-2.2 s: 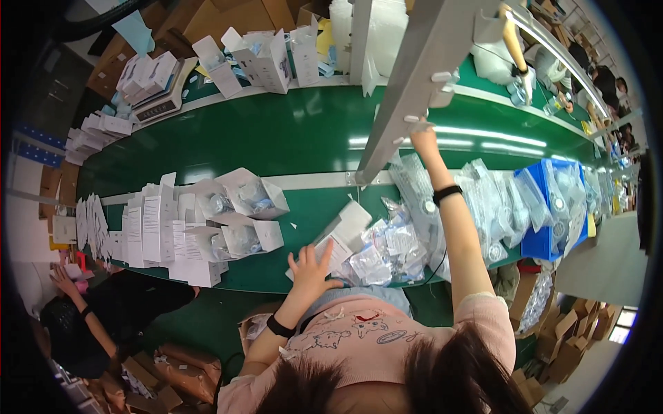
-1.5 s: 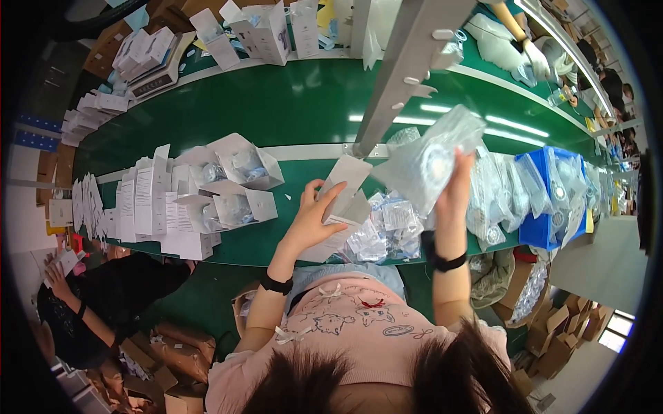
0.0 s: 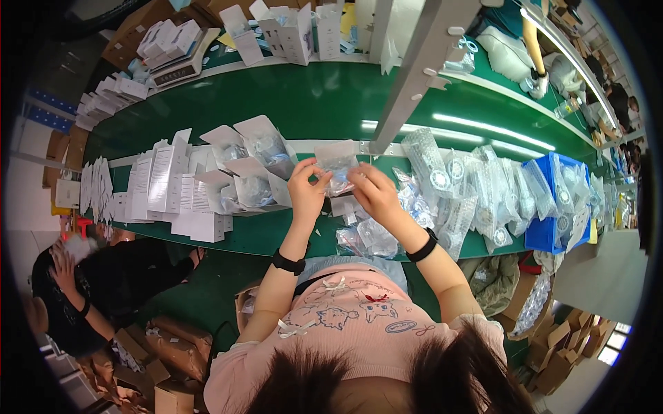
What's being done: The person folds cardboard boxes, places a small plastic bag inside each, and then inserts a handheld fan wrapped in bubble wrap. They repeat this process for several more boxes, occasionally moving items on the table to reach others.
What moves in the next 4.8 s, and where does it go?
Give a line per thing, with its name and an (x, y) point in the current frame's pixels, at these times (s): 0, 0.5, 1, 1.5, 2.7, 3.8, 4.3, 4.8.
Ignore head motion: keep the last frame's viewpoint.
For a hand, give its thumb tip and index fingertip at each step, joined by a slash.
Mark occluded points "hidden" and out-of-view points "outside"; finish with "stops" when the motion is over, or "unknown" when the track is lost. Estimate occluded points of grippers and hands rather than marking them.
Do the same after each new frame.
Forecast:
white cardboard box: (338, 174) (341, 188) (334, 191) (333, 140) (274, 149) stops
white cardboard box: hidden hidden hidden hidden (357, 204) (344, 181) (352, 187) (350, 199)
bubble-wrapped handheld fan: (338, 176) (340, 183) (341, 191) (341, 142) hidden hidden hidden hidden
bubble-wrapped handheld fan: (429, 164) (429, 164) (429, 164) (429, 164) (429, 164) (372, 172) (364, 192) (348, 201)
small plastic accessory bag: (341, 180) (340, 190) (341, 200) (340, 152) hidden hidden hidden hidden
left hand: (330, 176)/(321, 176) (333, 182)/(323, 183) (328, 183)/(320, 184) (269, 232)/(252, 227) (337, 254)/(300, 212) (359, 210)/(331, 187) (361, 219)/(335, 199) (347, 218)/(331, 197)
right hand: (358, 186)/(356, 176) (350, 208)/(346, 197) (354, 212)/(359, 174) (343, 174)/(349, 137) (345, 273)/(348, 200) (381, 171)/(396, 151) (364, 200)/(368, 184) (423, 196)/(424, 190)

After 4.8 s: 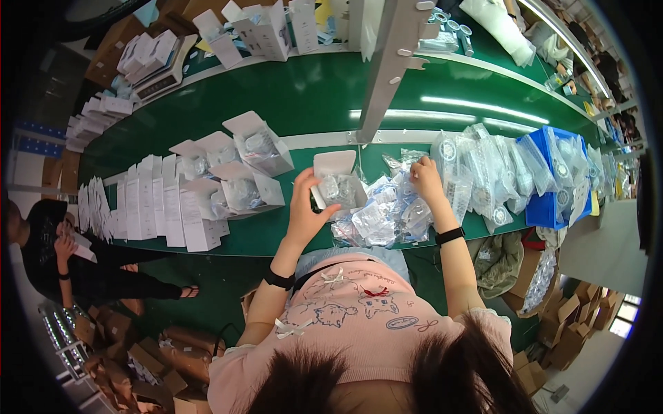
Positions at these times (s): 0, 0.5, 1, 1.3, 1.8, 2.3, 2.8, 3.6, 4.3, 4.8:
white cardboard box: (338, 186) (338, 183) (334, 181) (332, 183) (316, 181) (274, 184) (263, 181) stops
white cardboard box: hidden hidden hidden hidden hidden hidden (154, 238) (381, 184) (352, 174) (344, 183)
bubble-wrapped handheld fan: (337, 188) (340, 178) (332, 180) (328, 181) (321, 183) (278, 189) hidden hidden hidden hidden
bubble-wrapped handheld fan: (452, 176) (452, 176) (452, 176) (452, 176) (452, 176) (452, 176) (452, 176) (449, 180) (423, 187) (352, 194)
small plastic accessory bag: (410, 166) (344, 200) (339, 188) (332, 191) (322, 190) (278, 192) hidden hidden hidden hidden
left hand: (338, 206)/(319, 186) (327, 190)/(322, 184) (323, 190)/(317, 185) (324, 190)/(318, 184) (282, 199)/(271, 189) (212, 238)/(187, 208) (200, 277)/(149, 245) (377, 217)/(377, 175) (358, 213)/(338, 187) (352, 212)/(324, 195)
right hand: (416, 177)/(417, 170) (369, 191)/(364, 186) (364, 187)/(360, 183) (353, 208)/(344, 202) (326, 214)/(331, 171) (289, 208)/(294, 169) (306, 211)/(310, 166) (449, 192)/(463, 175) (448, 181)/(469, 165) (358, 213)/(358, 191)

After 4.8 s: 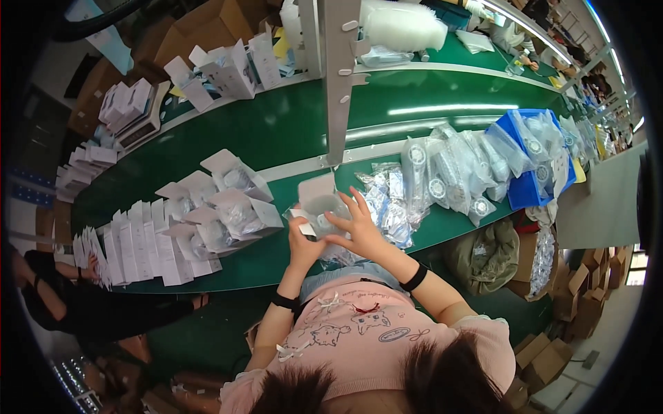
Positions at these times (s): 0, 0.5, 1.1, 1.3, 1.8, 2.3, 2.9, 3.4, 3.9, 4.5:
white cardboard box: (319, 207) (307, 212) (317, 200) (316, 198) (313, 204) (312, 203) (312, 213) (255, 271) (219, 276) (221, 268)
bubble-wrapped handheld fan: (326, 215) (313, 219) (318, 196) hidden hidden hidden (319, 212) (265, 268) hidden hidden
small plastic accessory bag: hidden (377, 180) (335, 199) (313, 206) (313, 213) (312, 209) (317, 221) (268, 277) hidden hidden
left hand: (331, 233)/(301, 221) (320, 230)/(295, 210) (307, 197)/(300, 195) (307, 197)/(299, 195) (306, 201)/(301, 200) (305, 201)/(300, 199) (301, 213)/(298, 211) (192, 279)/(168, 276) (144, 269)/(121, 262) (346, 256)/(314, 204)
right hand: (335, 232)/(331, 212) (386, 186)/(388, 174) (344, 194)/(347, 186) (321, 205)/(322, 200) (326, 209)/(321, 207) (324, 231)/(322, 221) (328, 235)/(325, 200) (280, 281)/(262, 250) (245, 286)/(235, 252) (356, 258)/(345, 210)

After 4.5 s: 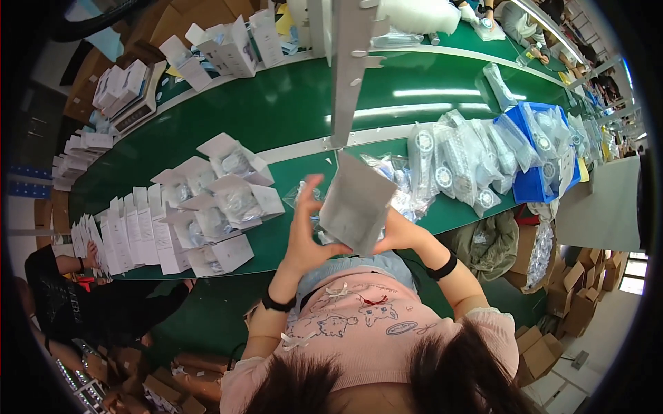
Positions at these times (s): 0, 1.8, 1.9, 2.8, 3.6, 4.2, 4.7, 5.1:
white cardboard box: (356, 205) (334, 190) (339, 187) (330, 182) (316, 185) (307, 146) (261, 152) (258, 152)
bubble-wrapped handheld fan: (422, 166) (346, 179) (347, 181) (331, 184) (319, 165) (312, 153) (267, 156) hidden
small plastic accessory bag: hidden hidden hidden (394, 172) (319, 198) (317, 165) (275, 166) hidden
left hand: (353, 245)/(321, 191) (354, 215)/(323, 194) (357, 215)/(327, 193) (320, 193)/(314, 189) (312, 195)/(305, 191) (253, 218)/(241, 210) (171, 251)/(147, 234) (145, 258)/(117, 249)
right hand: (363, 247)/(352, 196) (357, 179)/(360, 166) (355, 178)/(358, 165) (403, 183)/(406, 167) (332, 232)/(326, 208) (314, 182)/(318, 140) (288, 181)/(284, 143) (335, 214)/(325, 191)

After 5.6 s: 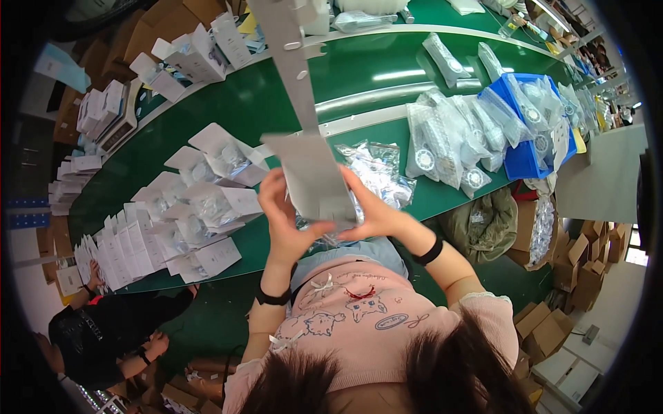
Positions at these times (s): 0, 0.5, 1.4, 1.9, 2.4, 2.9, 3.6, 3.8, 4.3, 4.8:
white cardboard box: (315, 184) (328, 160) (308, 170) (305, 188) (305, 183) (295, 191) (312, 149) (283, 161) (266, 183) (252, 194)
bubble-wrapped handheld fan: (423, 145) (423, 144) (315, 174) (310, 194) hidden hidden (309, 152) (280, 168) (259, 191) (249, 197)
small plastic accessory bag: hidden hidden hidden (379, 165) (310, 193) (301, 196) (320, 163) (291, 176) hidden hidden
left hand: (335, 228)/(282, 174) (339, 187)/(315, 157) (328, 193)/(290, 182) (308, 196)/(299, 192) (302, 185)/(294, 186) (288, 190)/(282, 191) (338, 209)/(327, 188) (357, 187)/(340, 168) (169, 294)/(159, 277) (133, 258)/(108, 261)
right hand: (345, 233)/(343, 158) (430, 132)/(443, 115) (372, 167)/(375, 149) (387, 170)/(394, 160) (326, 202)/(320, 194) (325, 223)/(309, 201) (317, 185)/(318, 158) (294, 196)/(291, 160) (284, 209)/(283, 162) (326, 215)/(320, 186)

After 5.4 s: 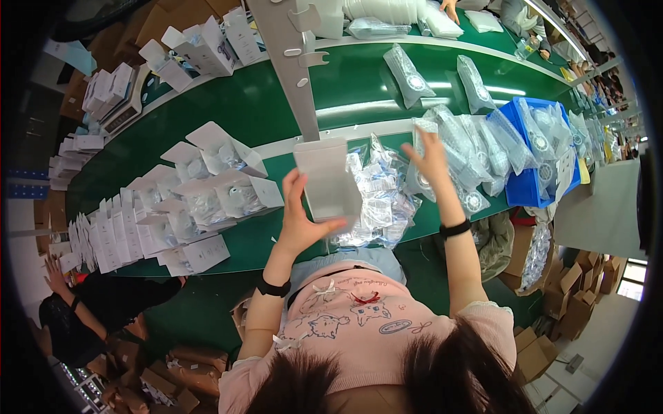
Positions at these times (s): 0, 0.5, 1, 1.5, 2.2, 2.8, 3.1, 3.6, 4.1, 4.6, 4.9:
white cardboard box: (326, 186) (320, 178) (313, 194) (309, 191) (299, 187) (290, 196) (308, 209) (313, 212) (316, 214) (317, 207) (310, 195)
bubble-wrapped handheld fan: (423, 160) (421, 147) (308, 190) (312, 199) hidden hidden hidden hidden hidden hidden hidden
bubble-wrapped handheld fan: (408, 76) (408, 76) (408, 76) (408, 76) (408, 76) (408, 76) (408, 76) (408, 76) (408, 76) (406, 54) (451, 61)
bubble-wrapped handheld fan: (474, 85) (474, 85) (474, 85) (474, 85) (474, 85) (474, 85) (474, 85) (449, 77) (479, 78) stops
small plastic accessory bag: hidden hidden hidden (382, 154) (309, 202) (295, 204) hidden hidden hidden (305, 214) (316, 198)
left hand: (345, 226)/(306, 175) (336, 206)/(307, 186) (335, 219)/(307, 203) (311, 206)/(295, 198) (299, 200)/(291, 201) (291, 206)/(285, 207) (277, 209)/(272, 208) (283, 221)/(278, 219) (289, 224)/(285, 221) (290, 211)/(286, 211) (294, 196)/(290, 200)
right hand: (403, 151)/(417, 125) (429, 137)/(455, 112) (323, 213)/(312, 194) (383, 151)/(387, 140) (319, 219)/(319, 203) (314, 232)/(313, 218) (378, 144)/(378, 122) (441, 85)/(441, 69) (391, 66)/(400, 49) (410, 80)/(409, 76) (404, 111)/(397, 89)

